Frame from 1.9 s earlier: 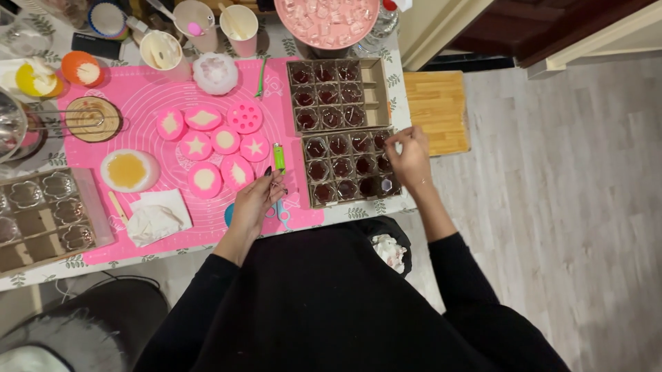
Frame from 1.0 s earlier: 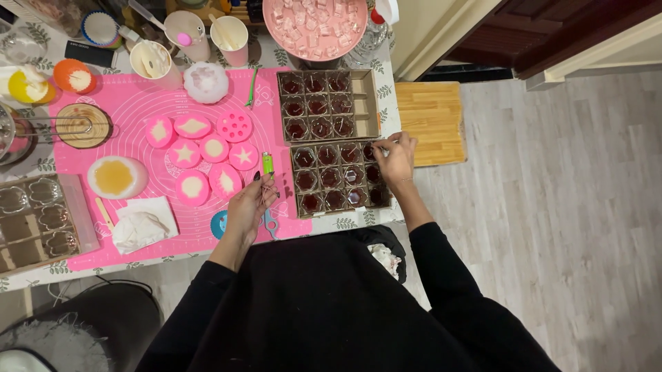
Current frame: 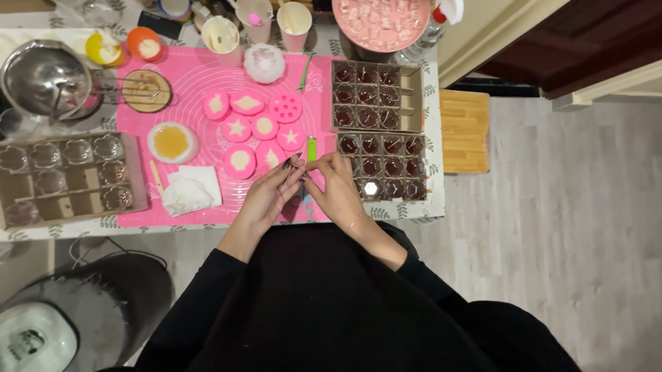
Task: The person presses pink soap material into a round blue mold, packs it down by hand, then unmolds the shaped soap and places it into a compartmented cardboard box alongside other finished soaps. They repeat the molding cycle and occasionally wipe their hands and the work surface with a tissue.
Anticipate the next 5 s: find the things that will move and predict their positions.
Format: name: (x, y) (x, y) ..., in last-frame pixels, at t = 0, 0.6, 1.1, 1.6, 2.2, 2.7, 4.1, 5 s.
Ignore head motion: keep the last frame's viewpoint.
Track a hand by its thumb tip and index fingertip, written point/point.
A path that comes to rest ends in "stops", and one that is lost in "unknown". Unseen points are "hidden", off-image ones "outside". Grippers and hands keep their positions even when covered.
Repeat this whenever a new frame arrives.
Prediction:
bunch of small candle wicks: (295, 173) (263, 183) (249, 182) (256, 179) (259, 175) (259, 176) (263, 177) (264, 181)
left hand: (284, 168)/(296, 161) (255, 181)/(267, 171) (242, 182)/(252, 170) (249, 182)/(259, 168) (251, 176)/(261, 165) (251, 174)/(261, 166) (253, 175)/(267, 165) (254, 173)/(268, 167)
right hand: (305, 182)/(310, 167) (271, 185)/(269, 177) (276, 183)/(279, 177) (354, 168)/(357, 165) (347, 161)/(349, 156) (346, 163)/(347, 159) (269, 179)/(272, 172) (266, 184)/(268, 172)

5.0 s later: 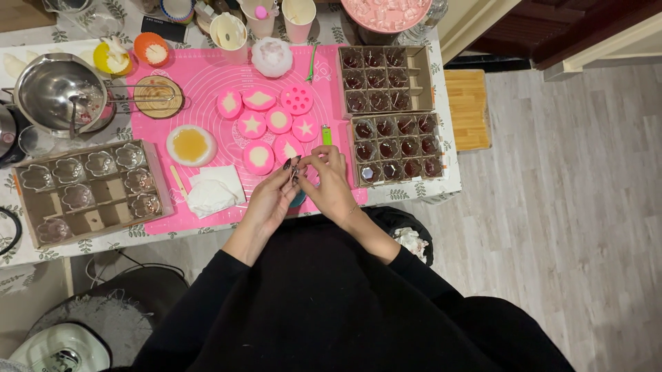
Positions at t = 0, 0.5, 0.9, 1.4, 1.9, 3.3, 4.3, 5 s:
bunch of small candle wicks: (295, 176) (297, 179) (292, 175) (294, 180) (298, 186) (322, 174) (339, 169) hidden
left hand: (285, 169)/(297, 162) (289, 173)/(300, 168) (283, 169)/(293, 163) (289, 174)/(299, 169) (296, 173)/(308, 170) (316, 162)/(330, 161) (329, 149)/(347, 149) (344, 144)/(355, 144)
right hand: (300, 178)/(301, 166) (303, 182)/(304, 173) (305, 184)/(300, 166) (301, 185)/(299, 172) (395, 155)/(396, 153) (338, 180)/(339, 162) (354, 171)/(360, 159) (433, 151)/(431, 145)

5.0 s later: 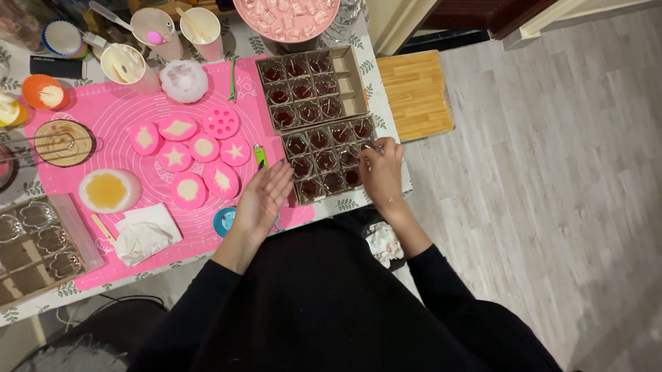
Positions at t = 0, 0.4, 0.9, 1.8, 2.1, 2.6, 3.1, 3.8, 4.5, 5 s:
crumpled white tissue: (142, 241) (142, 241) (142, 241) (142, 241) (166, 221) (108, 241) (120, 236) (107, 247) (93, 261) (90, 270)
flat white tissue: (157, 216) (157, 216) (157, 216) (157, 216) (157, 216) (157, 216) (157, 216) (118, 220) (185, 217) (123, 230)
left hand: (262, 168)/(282, 163) (254, 168)/(272, 161) (252, 171)/(271, 164) (122, 258)/(122, 245) (103, 255)/(110, 240) (84, 249)/(100, 245) (104, 244)/(117, 236) (83, 253)/(97, 240) (52, 272)/(59, 262) (46, 282)/(51, 287)
right hand: (364, 160)/(361, 155) (362, 158)/(359, 155) (359, 160)/(356, 155) (161, 251)/(150, 238) (174, 232)/(165, 222) (88, 265)/(73, 259) (94, 268)/(93, 232) (98, 257)/(96, 244) (184, 220)/(192, 213) (127, 243)/(129, 222)

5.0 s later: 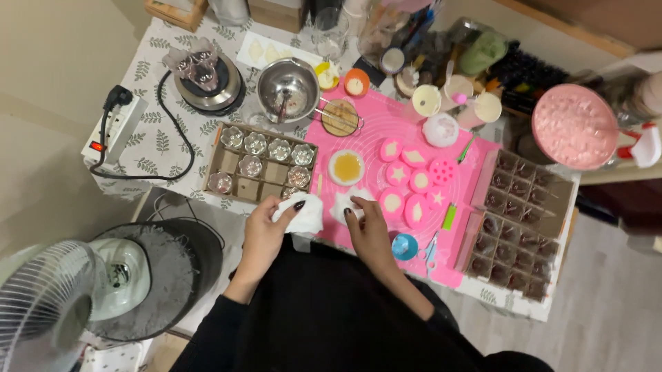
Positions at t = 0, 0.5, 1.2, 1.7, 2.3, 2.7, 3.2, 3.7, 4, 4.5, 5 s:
crumpled white tissue: (301, 213) (354, 213) (351, 214) (354, 212) (359, 217) (352, 213) (333, 205) (319, 200) (247, 184) (191, 170) (194, 172)
flat white tissue: (352, 204) (367, 207) stops
left hand: (293, 208)/(289, 212) (282, 185)/(285, 170) (303, 191)/(285, 170) (304, 186)/(285, 170) (309, 193)/(290, 186) (299, 189)/(280, 164) (294, 192)/(284, 172) (287, 203)/(285, 198) (241, 185)/(246, 179) (188, 169)/(188, 169) (187, 170)/(191, 171)
right hand: (348, 215)/(354, 199) (361, 232)/(367, 222) (363, 230)/(359, 217) (382, 229)/(374, 218) (384, 231)/(376, 218) (366, 224)/(360, 212) (343, 208)/(341, 200) (333, 209)/(327, 198) (315, 198)/(312, 189) (307, 195)/(307, 193) (311, 193)/(314, 191)

